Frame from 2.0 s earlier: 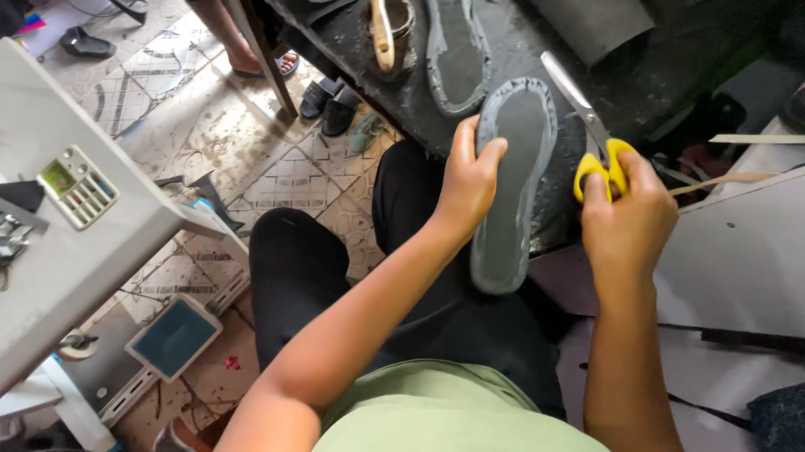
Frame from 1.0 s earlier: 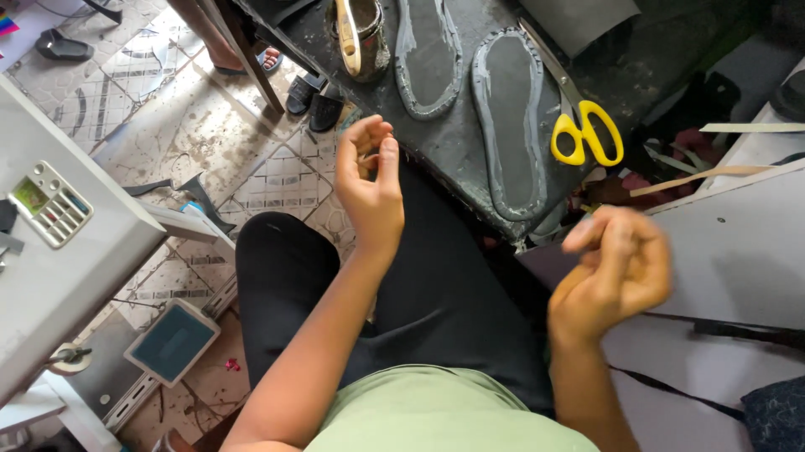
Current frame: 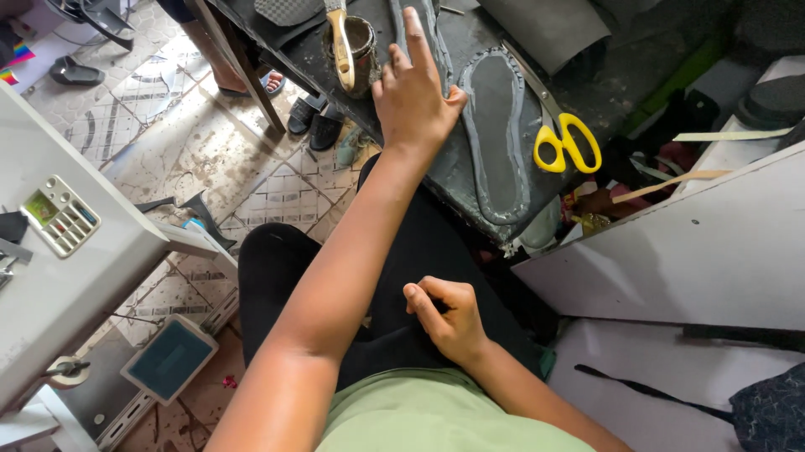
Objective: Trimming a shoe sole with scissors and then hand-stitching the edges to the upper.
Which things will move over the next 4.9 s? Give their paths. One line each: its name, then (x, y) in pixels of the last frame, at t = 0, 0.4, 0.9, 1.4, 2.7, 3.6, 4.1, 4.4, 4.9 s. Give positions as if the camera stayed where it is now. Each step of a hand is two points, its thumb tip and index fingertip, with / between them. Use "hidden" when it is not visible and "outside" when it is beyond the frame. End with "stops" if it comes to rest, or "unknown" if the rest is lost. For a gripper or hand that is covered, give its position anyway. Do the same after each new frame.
dark insole with loose heel edge: (424, 38) (429, 41) (478, 118) (390, 252) (388, 269) (387, 258) (391, 252) (381, 238) (395, 237)
left hand: (462, 91)/(403, 10) (448, 71)/(356, 24) (481, 213)/(402, 140) (393, 219)/(403, 198) (396, 230)/(406, 204) (392, 211)/(403, 192) (397, 201)/(406, 183) (375, 179)/(392, 169) (346, 178)/(411, 192)
right hand: (409, 288)/(415, 312) (429, 273)/(424, 294) (498, 159)/(504, 131) (455, 281)/(434, 257) (431, 247)/(403, 234) (437, 252)/(409, 259) (460, 237)/(409, 252) (445, 257)/(420, 273) (449, 246)/(418, 255)

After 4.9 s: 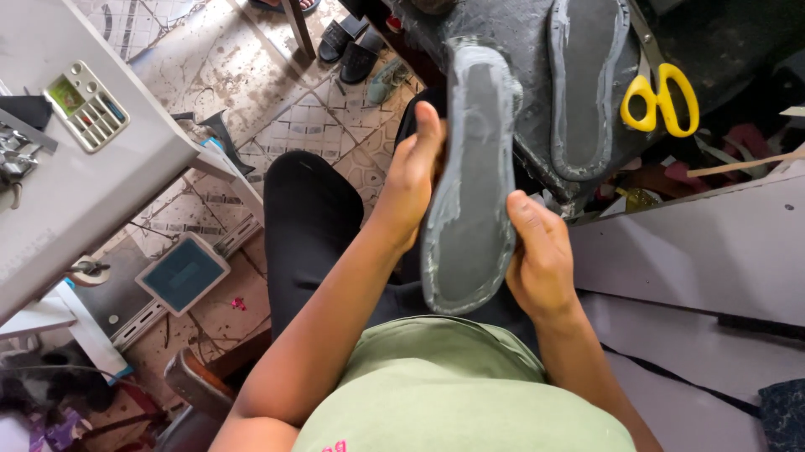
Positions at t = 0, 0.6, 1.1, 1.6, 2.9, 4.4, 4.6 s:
dark insole with loose heel edge: (474, 178) (507, 163) (488, 148) (480, 135) (480, 209) (475, 205) (476, 220)
left hand: (424, 108)/(488, 135) (462, 175)/(483, 198) (445, 170)/(448, 200) (440, 173)/(445, 174) (478, 180)/(495, 175) (481, 177)/(485, 164) (438, 169)/(493, 168)
right hand: (518, 199)/(481, 206) (571, 172)/(515, 171) (557, 185)/(514, 182) (513, 205)/(493, 200) (549, 179)/(493, 177) (507, 186)/(506, 171) (514, 187)/(482, 181)

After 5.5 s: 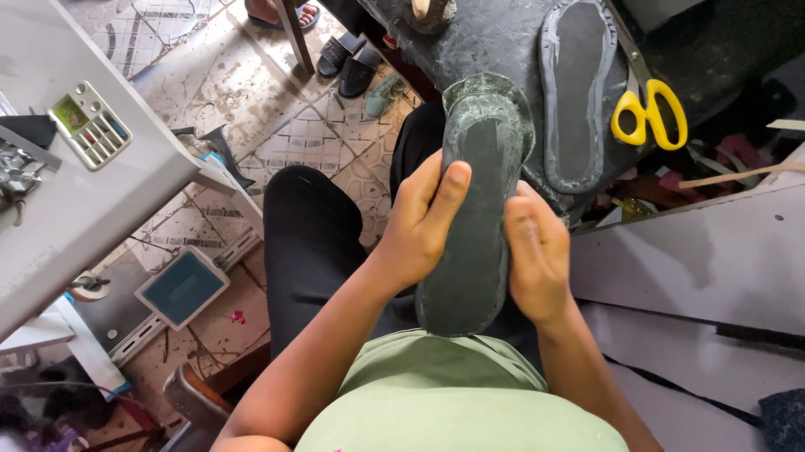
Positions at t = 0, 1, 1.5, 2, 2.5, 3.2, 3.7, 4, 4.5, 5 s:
dark insole with loose heel edge: (475, 207) (481, 231) (476, 228) (471, 225) (475, 230) (465, 220) (449, 207) (464, 213) (464, 220) (458, 218)
left hand: (461, 167)/(482, 173) (483, 187)/(501, 179) (481, 190)/(483, 189) (473, 181)/(482, 180) (479, 190)/(490, 178) (457, 167)/(476, 175) (427, 142)/(447, 173) (444, 166)/(451, 193) (440, 159)/(455, 187) (471, 187)/(466, 179)
right hand: (524, 200)/(486, 189) (560, 182)/(503, 184) (528, 166)/(515, 192) (580, 175)/(501, 199) (525, 193)/(486, 180) (541, 184)/(488, 192) (500, 216)/(471, 232) (506, 193)/(488, 214) (505, 199)/(497, 226) (483, 217)/(486, 228)

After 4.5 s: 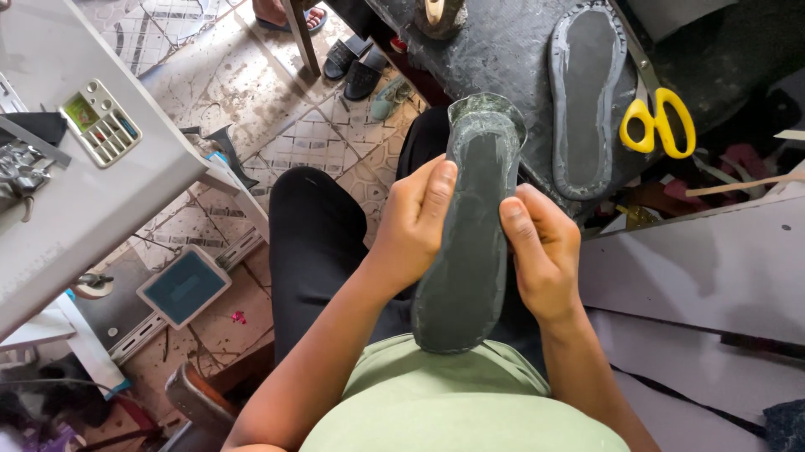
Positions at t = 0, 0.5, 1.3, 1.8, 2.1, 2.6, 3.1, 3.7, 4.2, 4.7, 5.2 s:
dark insole with grey folded edge: (587, 99) (587, 99) (587, 99) (587, 99) (587, 99) (587, 99) (587, 99) (587, 99) (579, 66) outside outside
dark insole with loose heel edge: (472, 223) (465, 221) (499, 254) (485, 259) (487, 257) (492, 219) (434, 242) (446, 253) (428, 216) (461, 185) (502, 110)
left hand: (449, 163)/(463, 190) (480, 191)/(474, 183) (483, 221)/(478, 199) (475, 228)/(473, 211) (478, 216)/(474, 203) (501, 203)/(494, 174) (504, 268)/(494, 229) (505, 269)/(489, 242) (484, 218)/(467, 197) (519, 187)/(513, 162) (562, 130)/(570, 102)
right hand: (513, 203)/(504, 230) (490, 221)/(493, 232) (504, 242)/(513, 216) (494, 259)/(498, 234) (493, 254)/(495, 235) (530, 210)/(541, 169) (532, 248)/(535, 219) (530, 253)/(534, 238) (540, 127)/(608, 69) outside (583, 128)/(594, 102)

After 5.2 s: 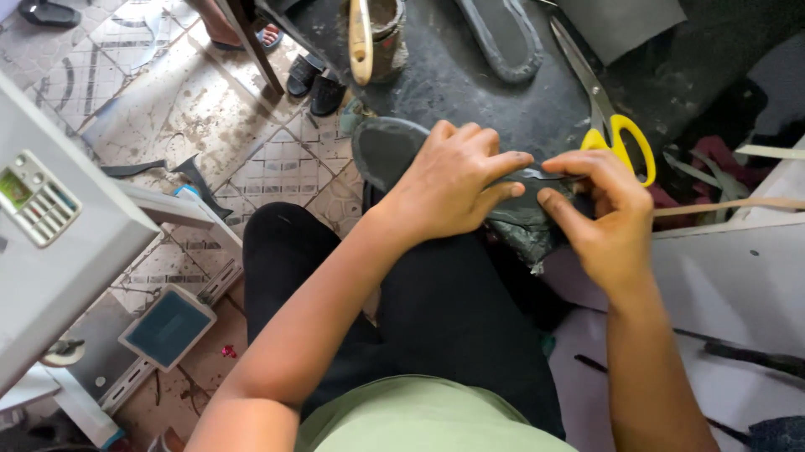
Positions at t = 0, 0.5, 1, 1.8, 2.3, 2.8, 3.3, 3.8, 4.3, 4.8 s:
dark insole with loose heel edge: (455, 176) (455, 183) (452, 185) (454, 186) (451, 185) stops
left hand: (519, 195)/(527, 164) (514, 203)/(517, 169) (510, 205)/(518, 170) (513, 210)/(518, 181) (521, 208)/(525, 178) (519, 207)/(530, 182) (515, 214)/(528, 197) (529, 209)/(530, 186) (528, 199)/(527, 184) (526, 218)/(527, 182)
right hand: (542, 192)/(550, 166) (536, 198)/(538, 170) (531, 188)/(533, 178) (547, 199)/(549, 175) (546, 195)/(546, 185) (549, 203)/(537, 191) (573, 197)/(564, 186) (549, 204)/(551, 188) (550, 205)/(548, 189) (539, 211)/(539, 191)

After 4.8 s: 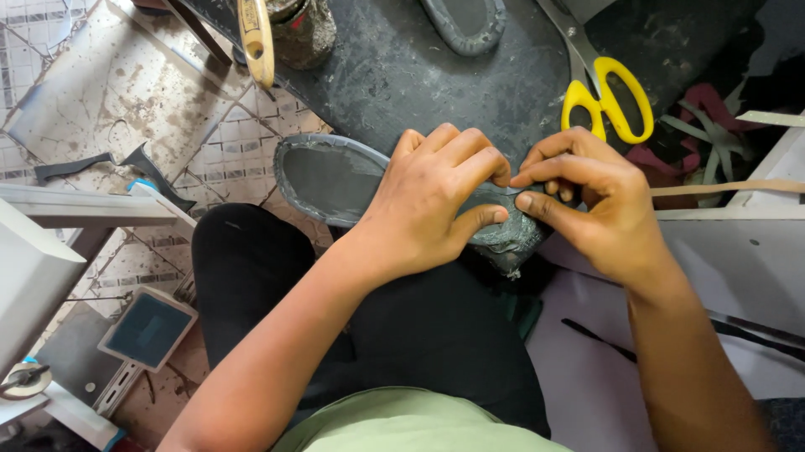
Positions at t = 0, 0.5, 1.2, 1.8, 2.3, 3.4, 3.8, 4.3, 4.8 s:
dark insole with loose heel edge: (409, 192) (412, 190) (409, 189) (406, 189) (414, 195) (431, 364) (397, 399) (380, 397) (383, 397)
left hand: (503, 219)/(501, 178) (504, 213)/(487, 180) (504, 214)/(490, 179) (506, 209)/(491, 179) (502, 209)/(491, 183) (473, 331)/(465, 304) (431, 374)/(428, 344) (414, 361)/(396, 327) (411, 356)/(400, 328)
right hand: (520, 205)/(518, 182) (524, 212)/(527, 191) (519, 208)/(526, 193) (518, 212)/(516, 199) (500, 253)/(510, 205) (569, 263)/(511, 268) (494, 315)/(464, 312) (527, 268)/(488, 268) (592, 181)/(583, 180)

